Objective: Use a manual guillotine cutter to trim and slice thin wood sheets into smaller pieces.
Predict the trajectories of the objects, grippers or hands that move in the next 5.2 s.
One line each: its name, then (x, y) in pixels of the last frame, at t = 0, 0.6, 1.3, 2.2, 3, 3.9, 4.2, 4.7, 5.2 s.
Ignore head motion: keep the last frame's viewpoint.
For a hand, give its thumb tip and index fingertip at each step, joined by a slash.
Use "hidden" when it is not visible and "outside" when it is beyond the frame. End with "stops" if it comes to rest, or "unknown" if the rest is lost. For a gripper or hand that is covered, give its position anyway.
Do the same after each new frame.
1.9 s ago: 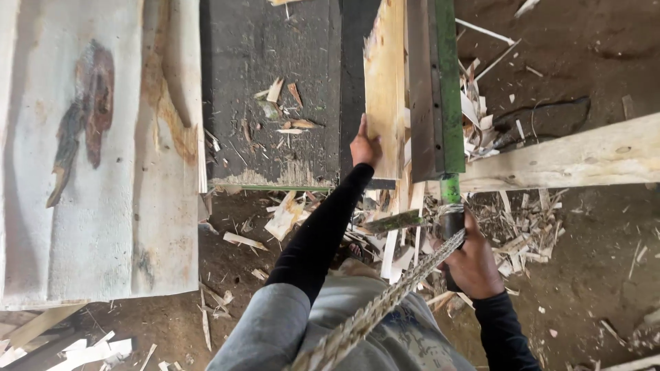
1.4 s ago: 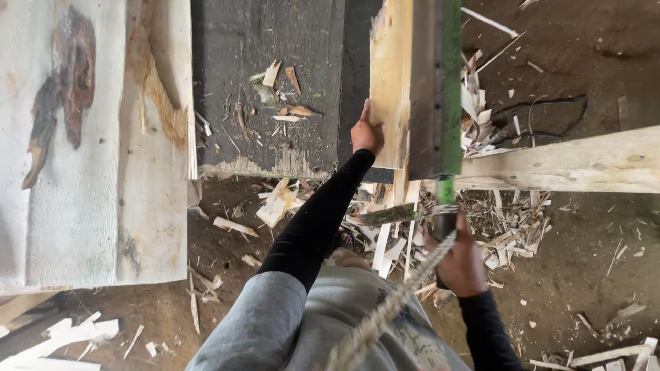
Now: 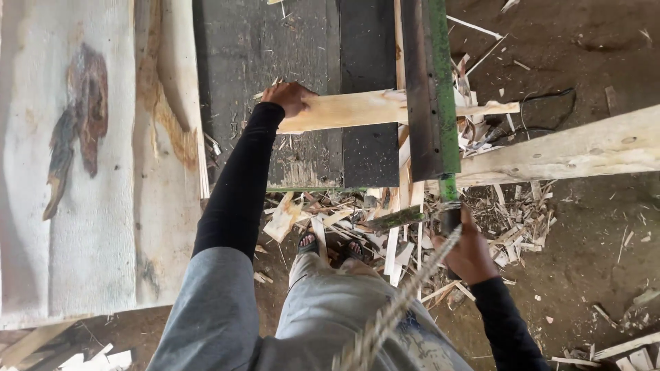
green guillotine blade arm with handle: (435, 103) (414, 109) (421, 98) (435, 95) (425, 97) (416, 101) (425, 99) (427, 96) (420, 99)
tapered yellowish wood sheet: (356, 109) (328, 114) (343, 97) (354, 90) (382, 86) (363, 99) (355, 126) (375, 92) (375, 88)
left hand: (310, 108)/(319, 95) (305, 106)/(311, 100) (315, 93)/(317, 81) (332, 120)/(334, 120) (373, 121)/(364, 89) (350, 134)/(346, 116) (354, 167)/(339, 149) (370, 130)/(359, 110) (362, 123)/(360, 107)
right hand: (439, 235)/(454, 209) (421, 226)/(439, 197) (414, 225)/(433, 209) (434, 233)/(449, 214) (425, 227)/(438, 202) (410, 233)/(421, 210) (414, 231)/(424, 213) (422, 235)/(433, 213) (417, 233)/(430, 209)

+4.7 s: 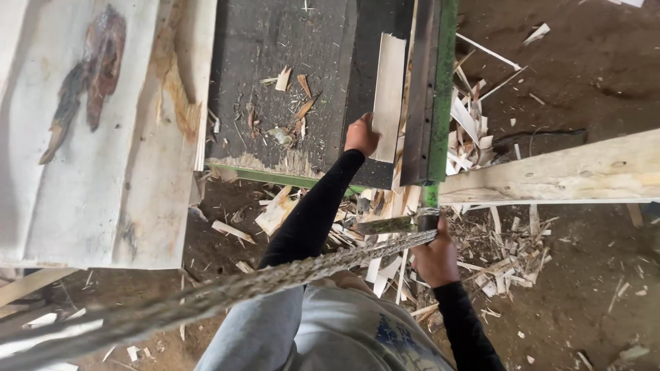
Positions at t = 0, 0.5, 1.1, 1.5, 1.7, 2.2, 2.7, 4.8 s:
green guillotine blade arm with handle: (435, 103) (429, 107) (420, 115) (428, 102) (434, 78) (446, 111) (420, 99) (379, 16)
tapered yellowish wood sheet: (389, 98) (390, 94) (376, 104) (359, 146) (358, 182) hidden hidden hidden
left hand: (379, 133)/(372, 113) (372, 126)/(372, 110) (359, 136)/(356, 128) (351, 189)/(345, 177) (351, 219)/(345, 204) (90, 169)/(69, 133) (421, 280)/(423, 261) unknown
right hand: (413, 238)/(426, 218) (408, 237)/(425, 215) (401, 235)/(415, 218) (399, 237)/(415, 225) (406, 242)/(423, 229) (424, 236)/(449, 218) (408, 228)/(432, 196) (418, 142)/(410, 140)

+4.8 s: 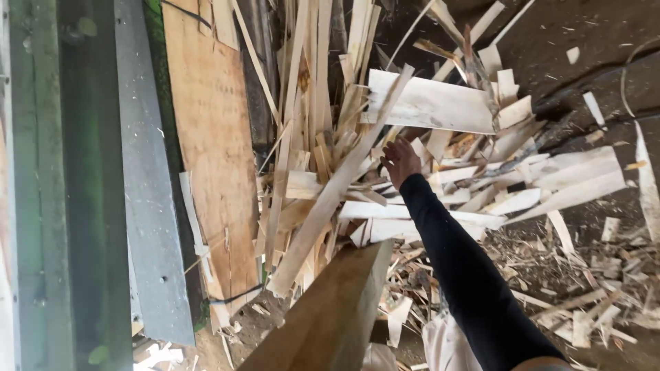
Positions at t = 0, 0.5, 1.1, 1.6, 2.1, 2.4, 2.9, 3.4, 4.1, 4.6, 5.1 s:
green guillotine blade arm with handle: (67, 175) (67, 175) (67, 175) (67, 175) (67, 175) (67, 175) (67, 175) (67, 175) (67, 175) (67, 175) (159, 234)
wide pale wood sheet: (431, 103) (439, 106) (476, 165) (517, 238) (364, 312) outside outside outside outside (113, 318) (155, 251)
long narrow wood strip: (342, 180) (342, 180) (411, 194) hidden hidden hidden hidden hidden hidden hidden hidden
right hand: (402, 141)/(397, 136) (406, 125)/(397, 122) (449, 170)/(450, 170) (453, 233)/(458, 229) (538, 210)/(537, 198) (475, 307)/(463, 296) outside outside (373, 307)/(381, 291) (346, 302)/(345, 292) outside

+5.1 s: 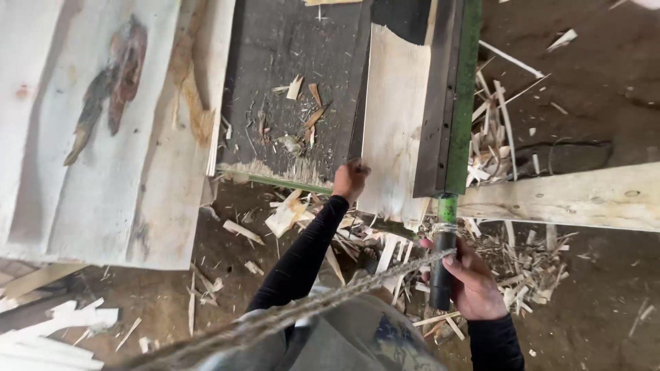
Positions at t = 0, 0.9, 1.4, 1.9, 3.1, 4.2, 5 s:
green guillotine blade arm with handle: (456, 103) (437, 113) (433, 112) (423, 118) (415, 111) (418, 107) (400, 93)
wide pale wood sheet: (395, 124) (405, 96) (406, 98) (408, 99) (314, 112) (283, 126) (303, 126)
left hand: (368, 170)/(363, 162) (389, 140)/(388, 106) (385, 139)/(386, 108) (391, 136)/(392, 108) (261, 90)/(279, 90) (242, 156)/(247, 154) (298, 182)/(295, 166)
right hand: (448, 262)/(441, 229) (412, 254)/(442, 219) (412, 253)/(442, 220) (404, 253)/(430, 221) (412, 259)/(447, 216) (401, 253)/(431, 228) (402, 249)/(431, 225)

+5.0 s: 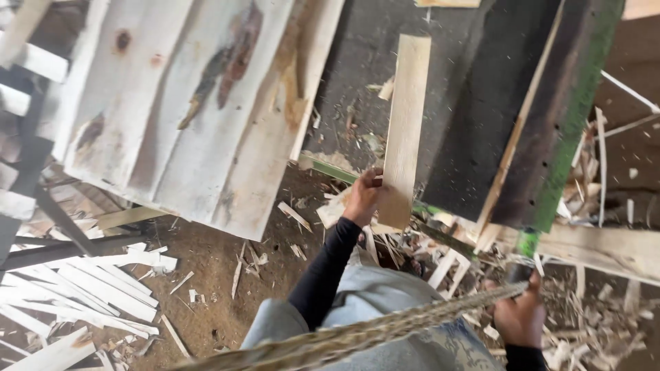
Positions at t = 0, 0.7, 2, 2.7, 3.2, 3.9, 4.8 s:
green guillotine blade arm with handle: (559, 129) (574, 137) (648, 152) stops
yellowish wood sheet with dark knot: hidden hidden outside (613, 66) (515, 149) (476, 149) (484, 148)
left hand: (387, 187)/(385, 170) (440, 196)/(442, 178) (625, 194)/(630, 147) (566, 158)/(545, 108) (479, 155)/(492, 151) (456, 155)/(458, 149) (453, 195)/(454, 159)
right hand: (489, 283)/(527, 266) (497, 275)/(502, 245) (650, 267)/(651, 253) (524, 247)/(529, 228) (570, 237)/(588, 217) (484, 248)/(489, 237) (552, 264)/(525, 247)

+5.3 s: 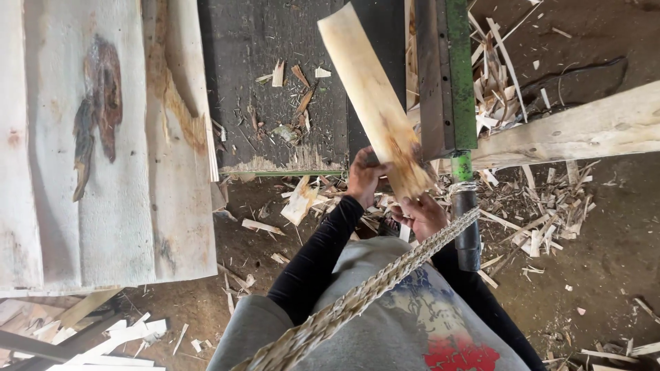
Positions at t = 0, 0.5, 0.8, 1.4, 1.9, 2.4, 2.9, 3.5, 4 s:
green guillotine blade arm with handle: (454, 82) (454, 82) (436, 75) (418, 74) (438, 67) (429, 68) (428, 73) (427, 78) (425, 83)
yellowish wood sheet with dark knot: (373, 103) (336, 120) (342, 110) (330, 93) (366, 104) (360, 105) (359, 83) (381, 92) (388, 74)
left hand: (385, 164)/(378, 147) (313, 129)/(317, 128) (324, 124)/(325, 124) (324, 114)/(323, 112) (349, 91)/(342, 78) (367, 174)/(354, 176) (370, 158)/(362, 144) (375, 153)/(357, 134) (382, 132)/(361, 101)
right hand: (413, 200)/(411, 193) (454, 171)/(470, 152) (445, 231)/(454, 194) (430, 218)/(432, 203) (437, 223)/(451, 212) (426, 223)/(445, 199) (426, 226)/(444, 205) (427, 223)/(444, 205) (427, 217)/(451, 187)

